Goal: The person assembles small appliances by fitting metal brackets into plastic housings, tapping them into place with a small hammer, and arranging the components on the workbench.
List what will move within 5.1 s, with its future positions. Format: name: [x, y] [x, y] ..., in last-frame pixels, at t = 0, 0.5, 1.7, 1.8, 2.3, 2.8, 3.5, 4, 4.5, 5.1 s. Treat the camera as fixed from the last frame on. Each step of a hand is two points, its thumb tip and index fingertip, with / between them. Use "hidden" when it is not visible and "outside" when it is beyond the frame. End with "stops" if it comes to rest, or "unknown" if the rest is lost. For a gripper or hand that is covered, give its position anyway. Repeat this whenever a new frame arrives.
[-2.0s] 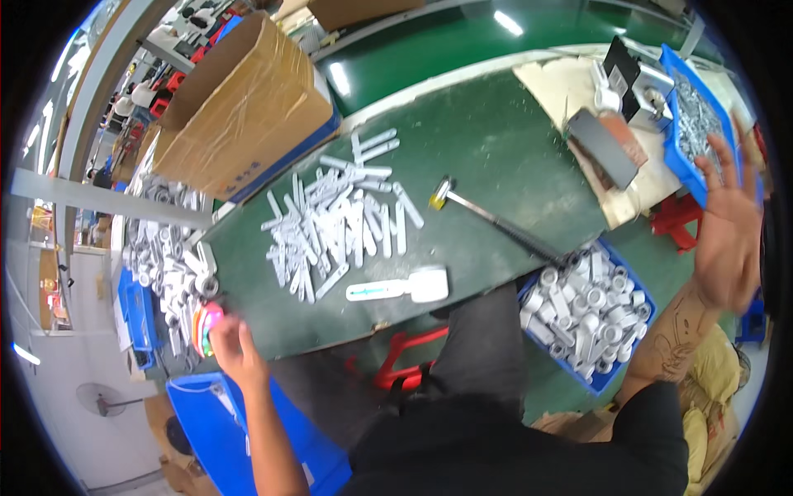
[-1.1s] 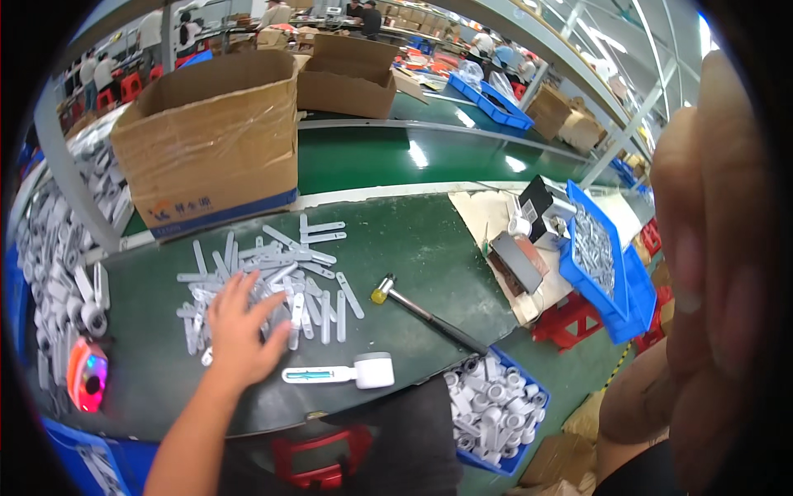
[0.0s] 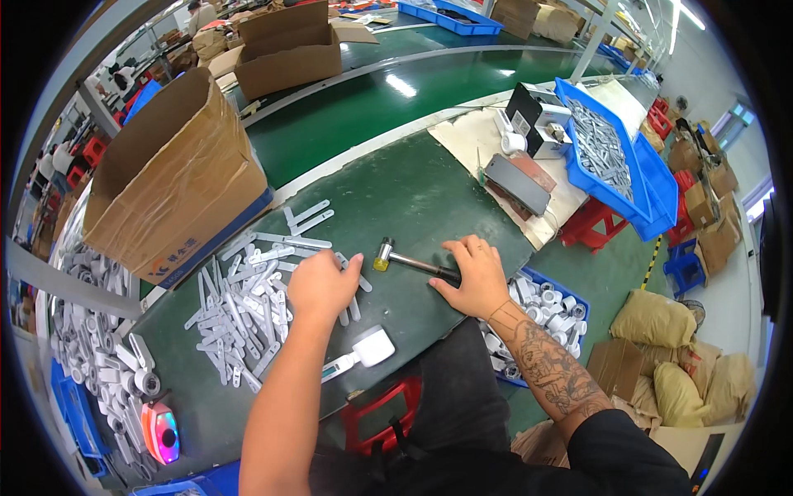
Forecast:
small yellow-faced hammer: [430, 268] [395, 300] [382, 348] [394, 363] [390, 372] [374, 389] [352, 401] [412, 348] [433, 223] [438, 132]
white handheld fan housing: [354, 357] [354, 357] [348, 359] [351, 358] [351, 356] [348, 362] [348, 363] [359, 369] [408, 244] [403, 158]
gray cover strip: [354, 272] [311, 325] [327, 381] [328, 379] [328, 382] [323, 384] [333, 376] [342, 382] [383, 247] hidden
left hand: [351, 266]/[335, 275] [306, 335]/[307, 320] [334, 373]/[330, 370] [335, 372]/[331, 371] [338, 373]/[332, 370] [330, 391]/[316, 380] [330, 389]/[299, 373] [340, 399]/[329, 385] [232, 435]/[211, 417] outside
right hand: [438, 276]/[447, 249] [386, 355]/[404, 325] [405, 370]/[386, 337] [423, 383]/[401, 349] [421, 390]/[395, 359] [411, 405]/[381, 378] [395, 415]/[356, 393] [411, 388]/[405, 328] [434, 262]/[433, 221] [442, 155]/[443, 124]

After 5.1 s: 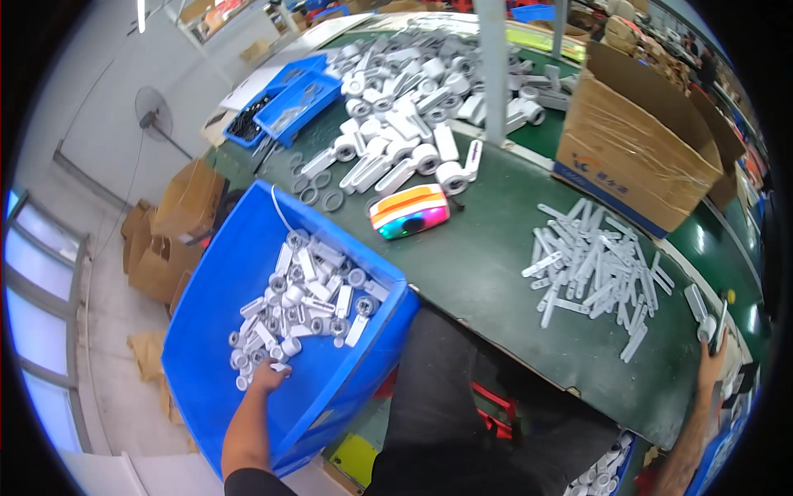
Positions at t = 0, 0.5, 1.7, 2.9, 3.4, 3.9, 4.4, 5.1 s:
small yellow-faced hammer: [721, 327] [648, 414] [630, 403] [652, 382] [656, 381] [671, 380] [667, 382] [659, 389]
bunch of white fan housings: hidden [312, 299] hidden [493, 203] [530, 203] stops
bunch of white fan housings: hidden hidden hidden hidden hidden [351, 321] [363, 312] [291, 278]
left hand: [290, 370]/[275, 363] [328, 329]/[321, 296] [436, 234]/[430, 228] [464, 227]/[457, 181] [424, 201]/[414, 176] [379, 356]/[373, 347] [388, 327]/[359, 305] [308, 281]/[306, 251]
right hand: [708, 341]/[725, 326] [648, 424]/[651, 427] [631, 407]/[633, 413] [658, 385]/[659, 396] [658, 389]/[660, 400] [669, 391]/[671, 397] [666, 394]/[669, 398] [660, 394]/[661, 403]

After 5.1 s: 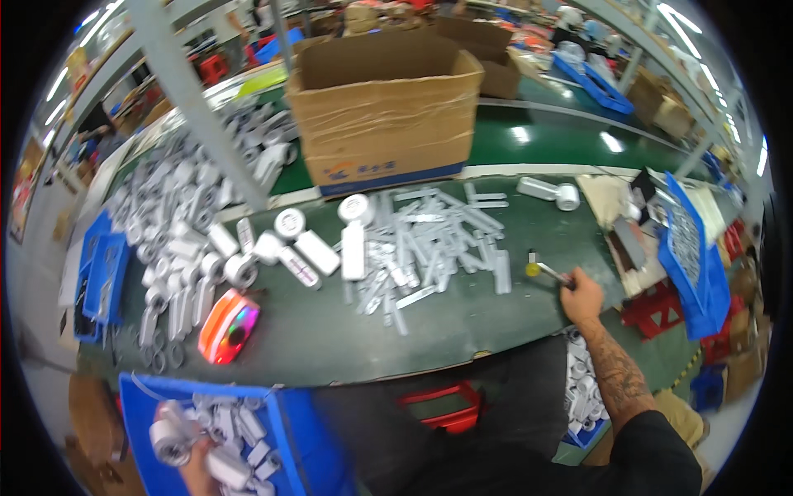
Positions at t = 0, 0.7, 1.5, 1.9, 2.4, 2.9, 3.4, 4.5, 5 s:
small yellow-faced hammer: [558, 275] [557, 267] [566, 256] [573, 257] [554, 271] [552, 272] [550, 279] [568, 240] [569, 229]
bunch of white fan housings: [196, 449] [308, 320] stops
bunch of white fan housings: hidden hidden [237, 418] [252, 416] [235, 419] [225, 442] [288, 258] [307, 258] [307, 258]
left hand: [206, 443]/[186, 419] [244, 318]/[224, 283] [263, 412]/[235, 422] [280, 418]/[251, 418] [259, 418]/[230, 414] [243, 453]/[238, 450] [300, 325]/[265, 284] outside [262, 481]/[265, 487]
right hand: [562, 278]/[570, 282] [566, 278]/[573, 277] [571, 264]/[578, 265] [577, 268]/[583, 268] [563, 274]/[572, 279] [559, 276]/[568, 280] [556, 277]/[566, 282] [573, 253]/[580, 253] [573, 245]/[581, 243]

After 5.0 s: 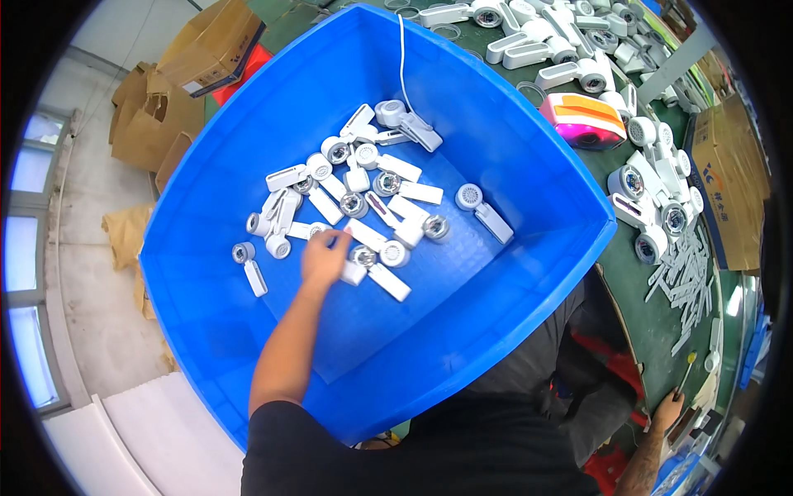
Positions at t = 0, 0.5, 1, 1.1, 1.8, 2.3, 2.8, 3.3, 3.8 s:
small yellow-faced hammer: [685, 377] [679, 401] [677, 409] [679, 410] [670, 404] [656, 420] [662, 382] [660, 380] [658, 375]
bunch of white fan housings: hidden hidden hidden [303, 185] [334, 174] [339, 166] [426, 79] [656, 151] [625, 123]
left hand: [343, 232]/[332, 237] [273, 218]/[247, 226] [318, 206]/[299, 194] [315, 189]/[294, 180] [374, 185]/[333, 168] [355, 183]/[328, 164] [487, 134]/[454, 36] [670, 189]/[687, 163] [647, 122]/[645, 88]
right hand: [677, 387]/[676, 392] [671, 409]/[673, 412] [667, 418]/[667, 421] [668, 417]/[669, 420] [662, 414]/[659, 419] [650, 422]/[642, 435] [662, 389]/[661, 396] [663, 385]/[660, 395] [657, 384]/[658, 390]

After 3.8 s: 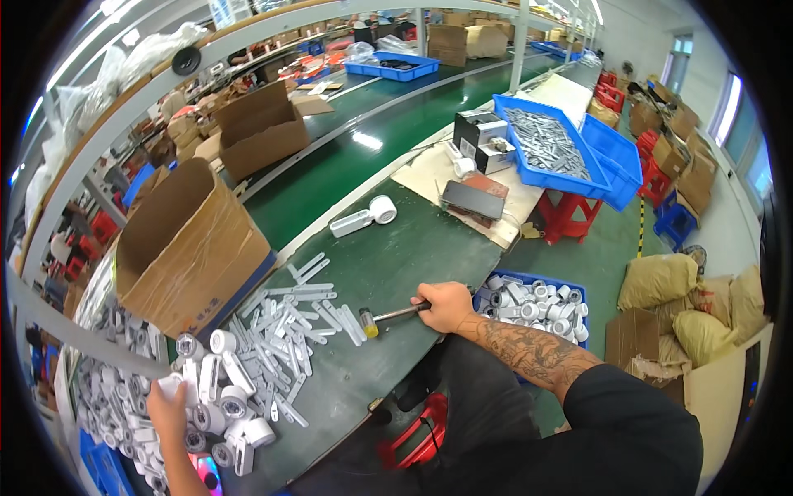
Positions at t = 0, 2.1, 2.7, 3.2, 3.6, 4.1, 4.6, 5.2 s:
small yellow-faced hammer: [406, 310] [417, 294] [410, 298] [400, 290] [392, 311] [396, 290] [396, 293] [408, 352]
white handheld fan housing: [171, 388] [352, 372] [352, 372] [352, 372] [352, 372] [352, 372] [352, 372] [371, 384]
left hand: [180, 390]/[158, 381] outside [282, 356]/[279, 355] [345, 327]/[338, 332] [327, 319]/[323, 328] [299, 371]/[293, 365] [304, 329]/[301, 323] [342, 394]/[351, 391]
right hand: [418, 304]/[424, 301] [426, 289]/[439, 289] [417, 290]/[431, 288] [410, 294]/[416, 292] [403, 304]/[412, 302] [407, 292]/[415, 288] [409, 287]/[418, 285] [402, 353]/[381, 324]

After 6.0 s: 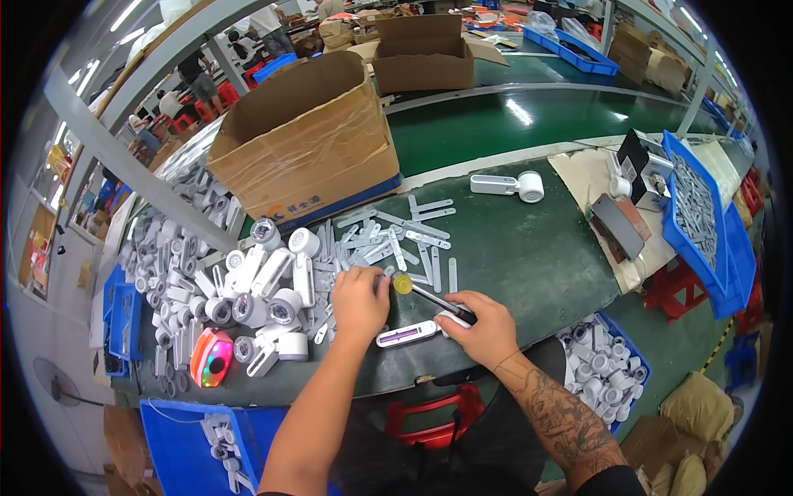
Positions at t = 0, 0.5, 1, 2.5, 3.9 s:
small yellow-faced hammer: [444, 304] [432, 319] [462, 332] [447, 367] [531, 297]
white handheld fan housing: [428, 329] [425, 339] [431, 337] [428, 343] [504, 324]
gray cover strip: [377, 283] [403, 349] [405, 349] [399, 354] [487, 324]
left hand: [389, 284]/[381, 279] [416, 346]/[417, 335] [423, 347]/[419, 339] [404, 367]/[395, 353] [345, 370]/[333, 355]
right hand: [439, 319]/[451, 300] [436, 331]/[444, 310] [475, 355]/[472, 327] [473, 390]/[456, 360] [530, 314]/[538, 300]

